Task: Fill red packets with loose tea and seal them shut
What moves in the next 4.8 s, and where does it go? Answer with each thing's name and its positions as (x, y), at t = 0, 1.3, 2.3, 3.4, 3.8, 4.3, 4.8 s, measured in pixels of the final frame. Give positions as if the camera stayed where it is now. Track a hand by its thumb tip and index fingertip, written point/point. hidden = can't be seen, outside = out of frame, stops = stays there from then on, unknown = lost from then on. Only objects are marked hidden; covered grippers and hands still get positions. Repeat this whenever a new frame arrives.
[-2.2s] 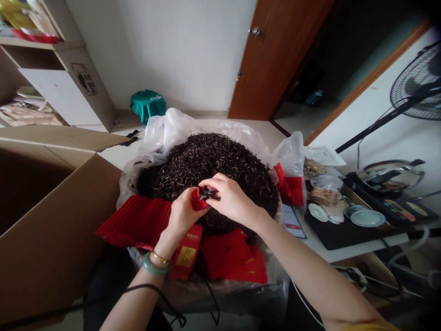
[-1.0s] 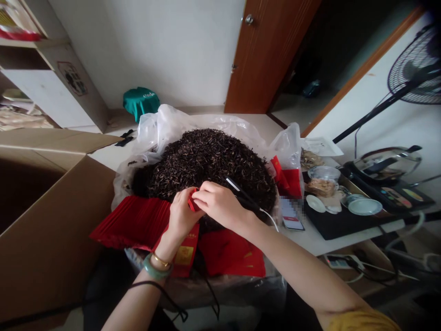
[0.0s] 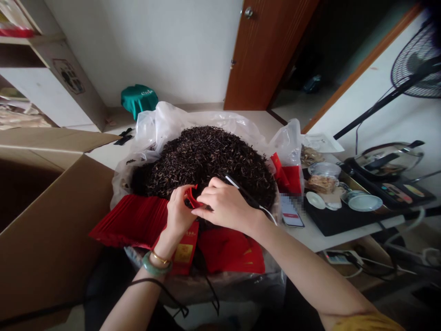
red tea packet with gold label: (194, 200) (192, 198) (188, 201) (196, 196) (201, 203) (194, 212) (194, 206)
left hand: (198, 202)/(193, 188) (202, 200)/(191, 187) (198, 198)/(182, 186) (204, 207)/(194, 189) (206, 217)/(203, 206) (197, 194)/(196, 197) (208, 206)/(203, 199)
right hand: (192, 210)/(198, 206) (215, 206)/(210, 203) (199, 208)/(199, 190) (201, 189)/(200, 190) (205, 188)/(207, 191) (196, 197)/(202, 200) (231, 197)/(237, 179)

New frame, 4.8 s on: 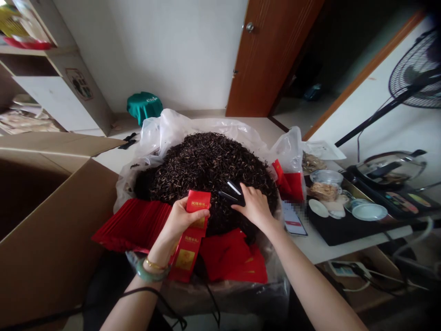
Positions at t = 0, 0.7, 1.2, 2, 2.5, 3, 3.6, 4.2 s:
red tea packet with gold label: (198, 211) (203, 213) (204, 215) (204, 212) (204, 217) (201, 219) (202, 228) (180, 248)
black handheld heat sealer with white cord: (236, 196) (217, 200) (215, 200) (217, 204) (215, 200) (215, 195) (217, 187) (235, 184)
left hand: (211, 211)/(206, 204) (217, 217)/(212, 207) (216, 218)/(212, 212) (217, 219)/(214, 208) (216, 215)/(212, 209) (206, 202)/(203, 201) (201, 197)/(201, 212) (198, 229)/(196, 232)
right hand: (234, 203)/(239, 185) (215, 213)/(212, 199) (215, 208)/(211, 198) (218, 218)/(214, 199) (215, 207)/(210, 200) (214, 205)/(211, 194) (210, 201)/(212, 189) (228, 194)/(231, 186)

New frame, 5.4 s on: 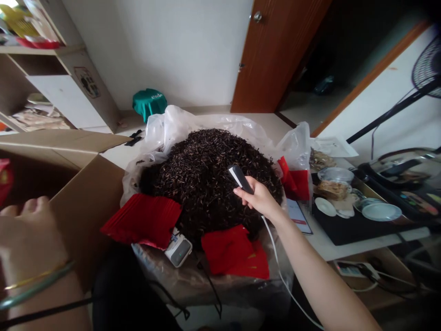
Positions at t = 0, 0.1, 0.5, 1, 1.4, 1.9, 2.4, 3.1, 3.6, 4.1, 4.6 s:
red tea packet with gold label: (63, 197) (49, 191) hidden hidden hidden hidden hidden hidden hidden hidden hidden
red tea packet with gold label: hidden hidden hidden (229, 244) (227, 245) (223, 204) (213, 221) (221, 208) (217, 210) (220, 209) (223, 208)
black handheld heat sealer with white cord: (242, 180) (244, 181) (244, 192) (259, 199) (261, 203) stops
right hand: (234, 190)/(236, 184) (236, 191)/(238, 185) (240, 202)/(242, 192) (255, 204)/(264, 192) (232, 234)/(230, 233) (242, 207)/(238, 215) (220, 206)/(212, 189) (221, 214)/(222, 216) (232, 206)/(231, 196) (225, 207)/(229, 218) (226, 213)/(216, 208)

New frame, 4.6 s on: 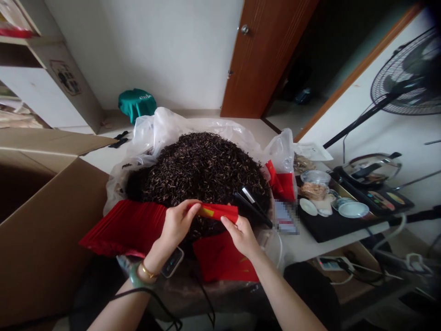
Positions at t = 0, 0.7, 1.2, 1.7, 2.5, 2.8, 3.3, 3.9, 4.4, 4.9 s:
red tea packet with gold label: (216, 212) (213, 215) (208, 213) (202, 212) (200, 208) (200, 206) (200, 206) (196, 205) stops
left hand: (200, 206)/(203, 209) (211, 221)/(220, 205) (210, 218)/(208, 200) (207, 215)/(205, 202) (202, 212)/(201, 198) (203, 212)/(199, 197) (205, 212)/(199, 197) (204, 210)/(196, 194) (200, 211)/(196, 195) (204, 210)/(199, 198)
right hand: (219, 217)/(209, 213) (217, 210)/(200, 214) (214, 205)/(196, 211) (224, 195)/(206, 207) (216, 229)/(206, 211) (217, 220)/(211, 211) (222, 189)/(225, 182) (206, 198)/(202, 194) (199, 205)/(191, 190) (203, 199)/(201, 198)

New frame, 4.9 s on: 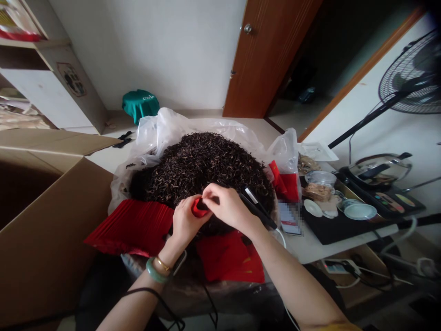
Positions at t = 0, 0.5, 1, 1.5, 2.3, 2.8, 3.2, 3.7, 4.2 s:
left hand: (206, 210)/(202, 198) (208, 210)/(201, 196) (209, 212)/(198, 196) (207, 211)/(197, 195) (209, 211)/(197, 190) (202, 211)/(194, 188) (203, 213)/(191, 187) (203, 213)/(195, 188) (209, 216)/(198, 189)
right hand: (207, 199)/(204, 199) (213, 224)/(205, 213) (218, 197)/(218, 192) (206, 203)/(201, 190) (208, 194)/(203, 182) (196, 219)/(201, 210) (203, 219)/(209, 212) (196, 224)/(197, 204) (206, 210)/(205, 209)

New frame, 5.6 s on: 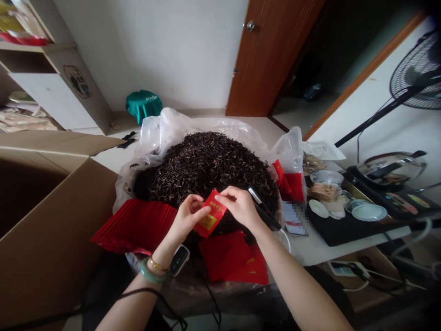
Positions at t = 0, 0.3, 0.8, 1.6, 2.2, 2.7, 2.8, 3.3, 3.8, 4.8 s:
red tea packet with gold label: (210, 214) (217, 206) (207, 224) (206, 221) (209, 222) (209, 225) (209, 226) (208, 226) (209, 226) (208, 233)
black handheld heat sealer with white cord: (262, 209) (262, 209) (262, 209) (255, 200) (236, 200) (219, 208) (220, 207) (219, 208) (220, 209) (225, 198)
left hand: (210, 206)/(204, 202) (214, 218)/(208, 224) (211, 206)/(210, 204) (221, 218)/(215, 212) (222, 220)/(216, 214) (224, 225)/(217, 218) (224, 225)/(218, 218) (224, 222)/(217, 218) (225, 228)/(220, 218) (214, 207)/(211, 217)
right hand: (216, 195)/(218, 201) (231, 186)/(235, 196) (212, 203)/(214, 209) (251, 208)/(258, 192) (237, 201)/(231, 196) (215, 214)/(214, 208) (216, 214)/(214, 208) (216, 213)/(213, 208) (216, 220)/(214, 206) (216, 215)/(220, 188)

